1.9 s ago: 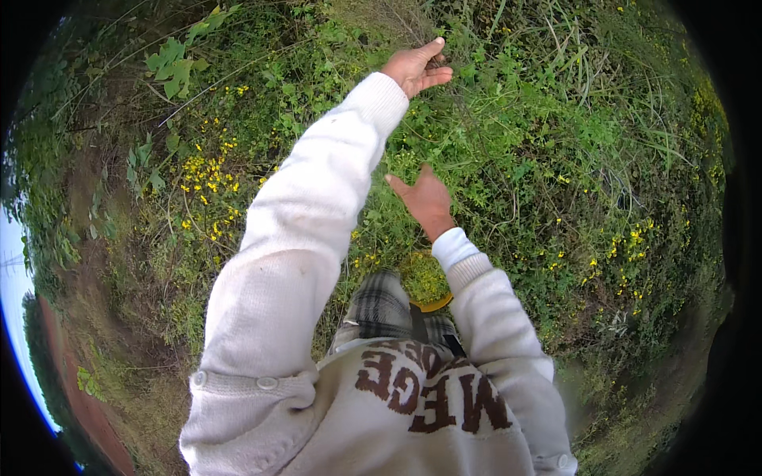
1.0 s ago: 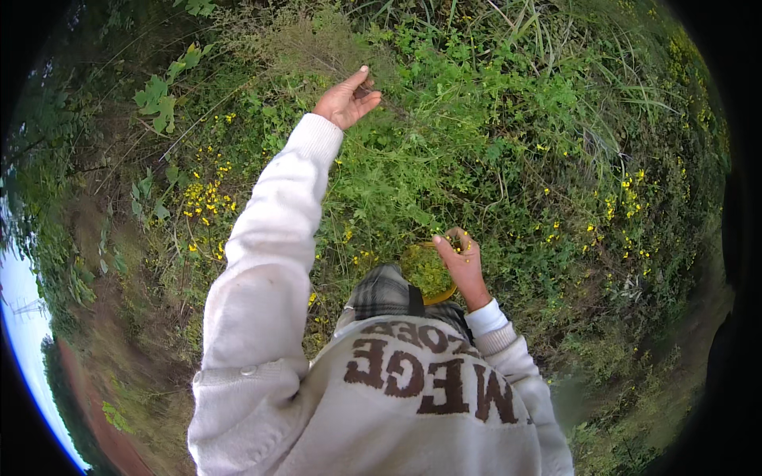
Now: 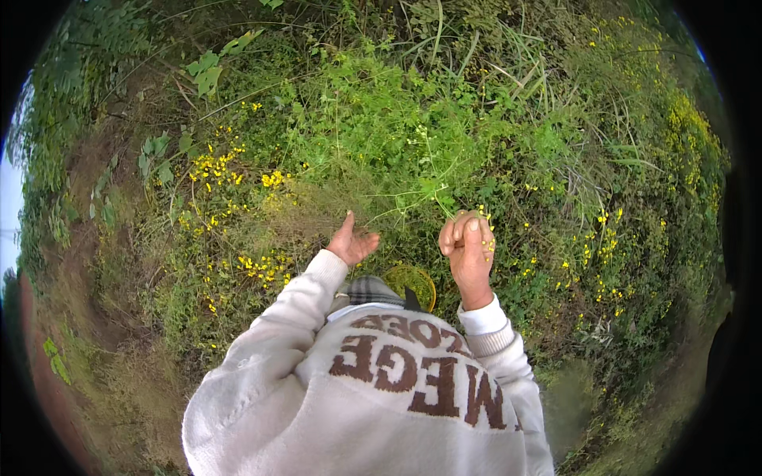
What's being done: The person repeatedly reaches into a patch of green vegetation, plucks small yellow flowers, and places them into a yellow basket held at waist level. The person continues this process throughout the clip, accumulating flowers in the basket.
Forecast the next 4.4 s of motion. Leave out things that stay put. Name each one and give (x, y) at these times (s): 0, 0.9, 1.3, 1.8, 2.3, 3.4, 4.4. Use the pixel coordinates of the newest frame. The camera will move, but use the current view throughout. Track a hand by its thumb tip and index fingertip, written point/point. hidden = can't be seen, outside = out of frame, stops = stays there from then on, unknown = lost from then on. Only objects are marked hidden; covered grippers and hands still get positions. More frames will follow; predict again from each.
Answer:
dry brown feathery weed: (312, 212) (285, 160) (304, 156) (332, 159) (435, 192) (440, 237) (440, 237)
leafy stem with pale buds: (426, 190) (381, 188) (396, 197) (388, 203) (425, 203) (418, 213) (420, 231)
small cluster of yellow buds: (487, 238) (413, 212) (417, 204) (477, 226) (438, 214) (449, 251) hidden
left hand: (350, 211)/(372, 227) (385, 192)/(400, 202) (382, 192)/(390, 212) (369, 189)/(371, 207) (413, 194)/(417, 202) (402, 183)/(403, 217) (433, 207)/(419, 231)
right hand: (472, 222)/(456, 237) (395, 206)/(389, 202) (398, 211)/(399, 210) (461, 218)/(452, 232) (424, 209)/(417, 214) (449, 233)/(440, 237) (478, 241)/(461, 263)

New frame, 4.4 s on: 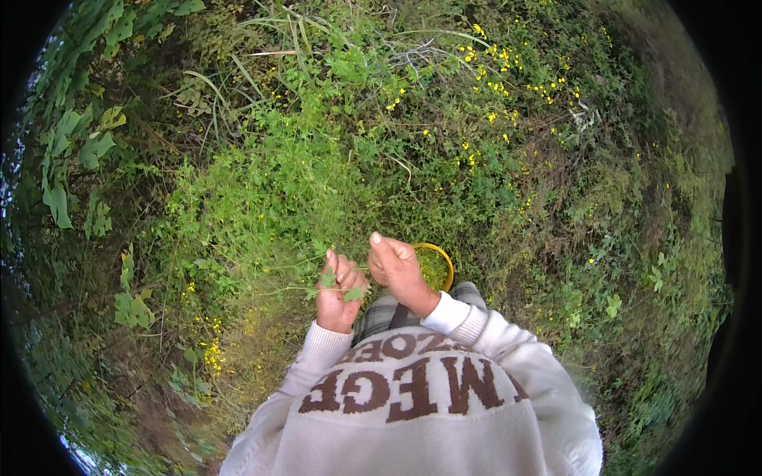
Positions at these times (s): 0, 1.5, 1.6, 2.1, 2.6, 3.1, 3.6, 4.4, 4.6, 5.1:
leafy stem with pale buds: (333, 283) (297, 281) (308, 275) (287, 262) (272, 275) hidden hidden hidden hidden hidden
stem with open yellow flowers: (479, 57) (493, 88) (499, 121) (419, 249) (419, 251) (432, 245) (433, 237) (415, 245) (414, 244) (402, 253)
handful of yellow flower heads: hidden hidden hidden (445, 243) (444, 243) (454, 233) (463, 232) (436, 223) (437, 222) (484, 246)
left hand: (325, 249)/(336, 279) (287, 270)/(308, 256) (298, 262)/(320, 249) (279, 257)/(320, 247) (300, 231)/(332, 243) (378, 236)/(382, 235) (405, 222)/(414, 217) (405, 212)/(408, 214) (405, 213)/(407, 218) (376, 215)/(377, 218)
right hand: (380, 234)/(389, 262) (502, 112)/(508, 116) (505, 142)/(512, 146) (429, 270)/(435, 268) (431, 267)/(438, 266) (447, 265)/(452, 264) (446, 261)/(440, 266) (418, 225)/(420, 203) (416, 222)/(415, 224) (467, 238)/(461, 246)

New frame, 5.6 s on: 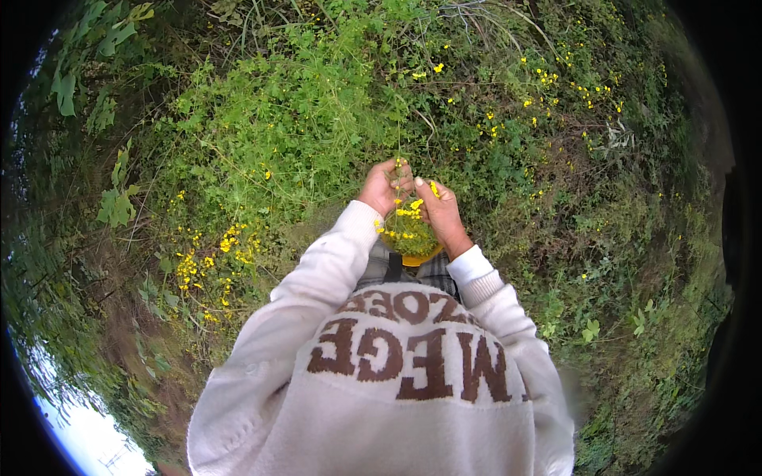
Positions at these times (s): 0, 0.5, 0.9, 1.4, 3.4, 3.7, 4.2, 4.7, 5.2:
stem with open yellow flowers: (402, 200) (406, 193) (407, 198) (415, 201) (382, 181) (372, 187) (380, 187) hidden hidden
stem with yellow flowers and buds: hidden hidden hidden hidden (539, 88) (547, 82) (533, 95) (428, 198) (433, 193)
left hand: (398, 158)/(404, 163) (405, 157)/(406, 163) (400, 154)/(400, 160) (407, 159)/(409, 163) (369, 162)/(373, 167) (362, 173)/(368, 175) (378, 161)/(381, 169) (416, 163)/(428, 169) (420, 161)/(428, 166)
right hand: (420, 181)/(421, 192) (425, 162)/(430, 179) (439, 187)/(436, 202) (428, 191)/(428, 201) (427, 238)/(438, 231) (526, 114)/(542, 106) (512, 112)/(502, 117) (423, 218)/(412, 222) (437, 211)/(424, 210)

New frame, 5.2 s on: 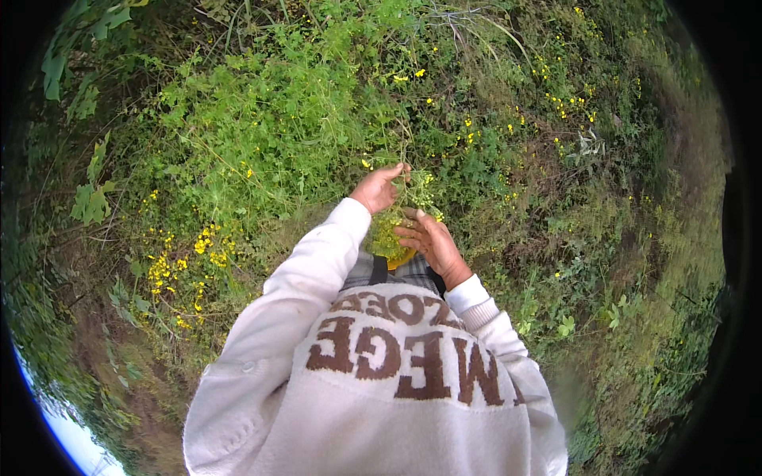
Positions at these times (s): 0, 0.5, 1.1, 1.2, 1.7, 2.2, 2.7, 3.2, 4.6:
stem with yellow flowers and buds: (414, 194) (423, 193) (430, 180) (430, 178) (410, 194) (402, 194) (405, 196) (385, 194) (381, 200)
left hand: (401, 164)/(408, 169) (408, 167)/(413, 170) (403, 163)/(410, 166) (403, 163)/(409, 164) (391, 163)/(397, 167) (393, 166)/(396, 170) (393, 170)/(395, 173) (374, 170)/(378, 178) (372, 172)/(371, 188)
right hand: (419, 212)/(404, 212) (413, 206)/(406, 215) (427, 203)/(424, 204) (416, 201)/(419, 202) (443, 210)/(430, 220) (442, 222)/(431, 236) (412, 213)/(410, 231) (420, 180)/(407, 186) (396, 216)/(397, 231)

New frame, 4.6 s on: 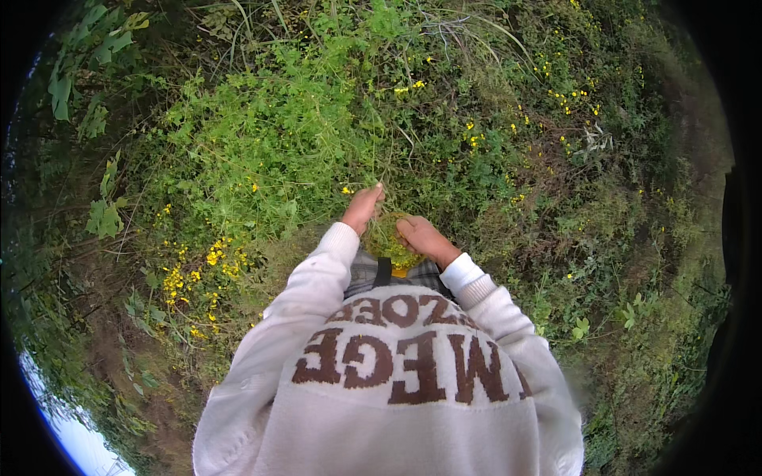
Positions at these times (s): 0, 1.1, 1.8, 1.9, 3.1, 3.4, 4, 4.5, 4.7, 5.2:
stem with yellow flowers and buds: (383, 208) (366, 205) (363, 212) (362, 213) (348, 210) (346, 210) (340, 227) (339, 216) (342, 219) (345, 211)
left hand: (375, 180)/(375, 197) (366, 199)/(361, 212) (361, 214)/(355, 233) (360, 215)/(355, 234) (347, 211)/(350, 227) (344, 211)/(348, 226) (336, 228)/(340, 243) (336, 216)/(338, 232) (339, 218)/(341, 233) (342, 212)/(343, 228)
right hand: (400, 223)/(402, 238) (416, 218)/(419, 230) (438, 178)/(437, 181) (437, 171)/(438, 172) (402, 145)/(406, 152) (412, 143)/(413, 148) (434, 121)/(437, 118) (430, 139)/(432, 140) (437, 125)/(440, 124) (426, 133)/(427, 140)

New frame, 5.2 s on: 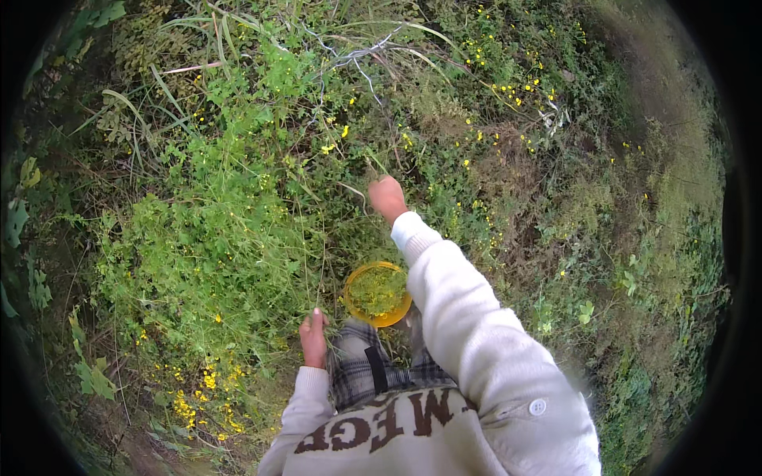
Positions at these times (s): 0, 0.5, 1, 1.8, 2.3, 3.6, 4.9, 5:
thin leafy sprig with small buds: (376, 169) (400, 199) (451, 229) (611, 279) (587, 267) (580, 264) (570, 264) (570, 268)
left hand: (316, 309)/(323, 323) (321, 306)/(331, 321) (329, 306)/(314, 298) (586, 295)/(578, 284) (595, 271)/(582, 264) (582, 252)/(577, 263) (572, 264)/(565, 264) (571, 262)/(568, 265)
right hand: (373, 184)/(376, 190) (404, 194)/(396, 200) (454, 214)/(439, 213) (650, 242)/(644, 220) (615, 229)/(604, 211) (596, 257)/(584, 253) (585, 250)/(576, 251) (586, 250)/(577, 251)

